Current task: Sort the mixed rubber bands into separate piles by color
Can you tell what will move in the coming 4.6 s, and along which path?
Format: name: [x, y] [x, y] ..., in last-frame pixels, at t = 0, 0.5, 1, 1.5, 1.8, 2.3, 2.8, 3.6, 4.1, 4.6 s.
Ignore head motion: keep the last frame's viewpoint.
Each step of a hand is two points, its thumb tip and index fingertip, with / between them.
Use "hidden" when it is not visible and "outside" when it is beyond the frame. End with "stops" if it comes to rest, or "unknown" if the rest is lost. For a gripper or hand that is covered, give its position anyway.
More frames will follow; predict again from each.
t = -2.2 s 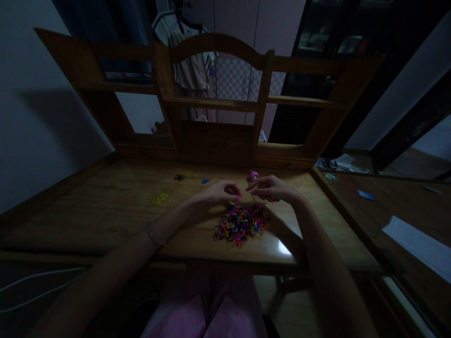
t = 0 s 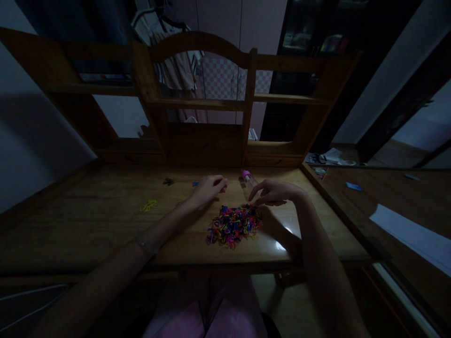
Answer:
pink rubber band: hidden hidden hidden [254, 205] [251, 193] [243, 185] [212, 183] hidden hidden hidden
left hand: [229, 181]/[228, 188] [245, 197]/[249, 198] [251, 204]/[255, 203] [251, 209]/[250, 208] [246, 198]/[246, 198] [241, 187]/[243, 187] [212, 184]/[211, 184] [226, 203]/[235, 205] [223, 219]/[228, 218] [235, 239]/[239, 237]
right hand: [256, 204]/[250, 201] [257, 208]/[250, 205] [258, 206]/[254, 205] [257, 201]/[256, 204] [251, 193]/[252, 194] [244, 183]/[243, 184] [241, 182]/[239, 183] [251, 174]/[248, 173] stops

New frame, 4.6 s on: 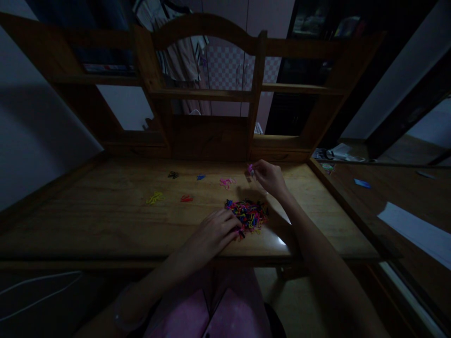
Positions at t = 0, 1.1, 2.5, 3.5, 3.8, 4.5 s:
small bunch of pink rubber bands: hidden [226, 202] [225, 197] [221, 199] [224, 198] [219, 188]
yellow rubber band: hidden hidden hidden [224, 203] [228, 204] [233, 193]
left hand: [240, 233]/[244, 231] [228, 204]/[225, 201] [225, 200]/[224, 196] [222, 201]/[221, 198] [224, 200]/[223, 195] [219, 189]/[218, 184]
right hand: [256, 170]/[253, 170] [232, 205]/[228, 196] [235, 205]/[235, 200] [240, 211]/[240, 209] [232, 212]/[233, 205] [235, 194]/[240, 195]

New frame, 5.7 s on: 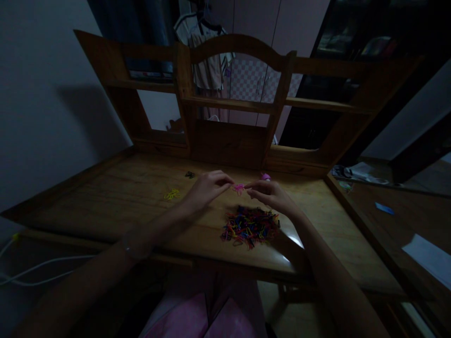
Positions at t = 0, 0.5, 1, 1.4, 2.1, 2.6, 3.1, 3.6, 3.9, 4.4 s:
yellow rubber band: [232, 185] [176, 194] hidden hidden hidden hidden hidden hidden hidden hidden
small bunch of blue rubber bands: hidden hidden hidden hidden hidden [230, 211] [230, 208] [237, 222] [237, 224] [234, 218]
left hand: [231, 185]/[233, 185] [178, 190]/[179, 189] [238, 214]/[243, 212] [237, 217]/[242, 216] [232, 212]/[239, 211] [231, 213]/[230, 213] [232, 211]/[232, 211] [236, 222]/[239, 222] [235, 224]/[238, 224] [235, 221]/[232, 218]
right hand: [251, 192]/[246, 190] [253, 188]/[247, 189] [261, 180]/[256, 184] stops

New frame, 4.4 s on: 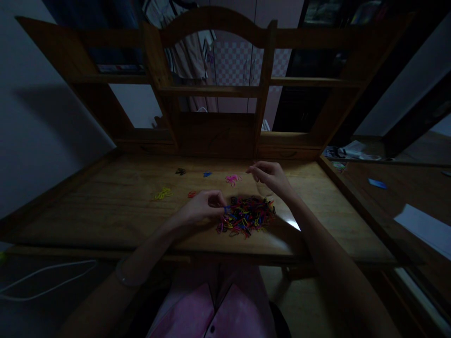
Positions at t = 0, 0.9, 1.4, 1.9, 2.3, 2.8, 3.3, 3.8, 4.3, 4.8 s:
small bunch of blue rubber bands: [227, 209] [229, 211] [230, 215] [230, 210] [228, 203] [225, 198] [213, 183] [205, 173] stops
black rubber band: hidden hidden hidden hidden hidden [236, 196] [239, 185] [239, 184] [237, 182] [223, 181]
left hand: [228, 212]/[225, 209] [228, 214]/[227, 211] [226, 214]/[233, 216] [229, 213]/[232, 212] [232, 207]/[228, 203] [227, 202]/[226, 198] unknown
right hand: [252, 168]/[250, 174] [252, 168]/[249, 175] [251, 168]/[249, 174] [250, 169]/[249, 176] [247, 175]/[246, 180] [240, 196]/[242, 198] [242, 185]/[244, 189] [241, 184]/[243, 188] [241, 185]/[239, 186] [240, 185]/[237, 184]

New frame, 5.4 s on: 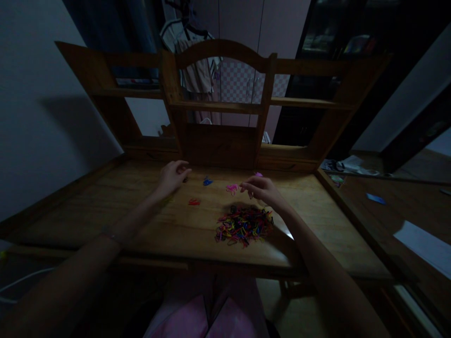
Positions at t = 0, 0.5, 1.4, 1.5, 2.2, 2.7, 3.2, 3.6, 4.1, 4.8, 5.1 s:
black rubber band: hidden hidden hidden hidden [233, 210] [195, 179] [190, 179] [184, 178] hidden hidden hidden
left hand: [192, 171]/[191, 166] [234, 211]/[241, 207] [210, 195]/[213, 189] [217, 202]/[222, 196] [229, 212]/[230, 210] [195, 182]/[194, 179] [200, 177]/[200, 174] [236, 216]/[240, 216] [238, 216]/[237, 216] [243, 221]/[243, 222] [242, 218]/[242, 217]
right hand: [245, 184]/[242, 188] [258, 171]/[253, 179] stops

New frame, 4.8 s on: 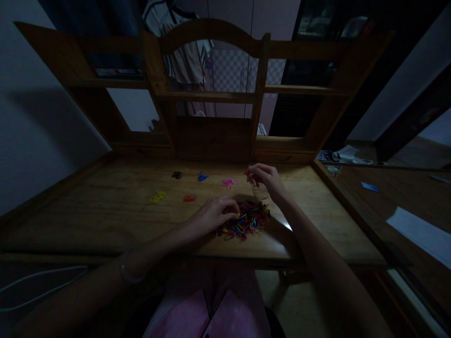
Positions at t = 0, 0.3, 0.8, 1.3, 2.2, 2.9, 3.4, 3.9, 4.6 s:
small bunch of yellow rubber bands: [239, 217] [237, 210] [243, 216] [239, 209] [231, 195] [157, 193] [155, 195] [152, 198] hidden
black rubber band: hidden hidden hidden hidden [233, 197] [238, 181] [229, 184] [228, 191] hidden
left hand: [239, 215]/[239, 216] [237, 213]/[238, 212] [243, 215]/[244, 218] [240, 208]/[238, 210] [232, 197]/[229, 198] [158, 193]/[156, 194] [187, 181]/[188, 182] [228, 194]/[230, 192] [196, 179]/[198, 177]
right hand: [252, 167]/[248, 175] [252, 167]/[248, 174] [252, 167]/[248, 175] [251, 167]/[248, 175] [236, 202]/[237, 204] [240, 180]/[239, 190] [235, 184]/[231, 190] [230, 196]/[229, 203] [238, 178]/[235, 185]

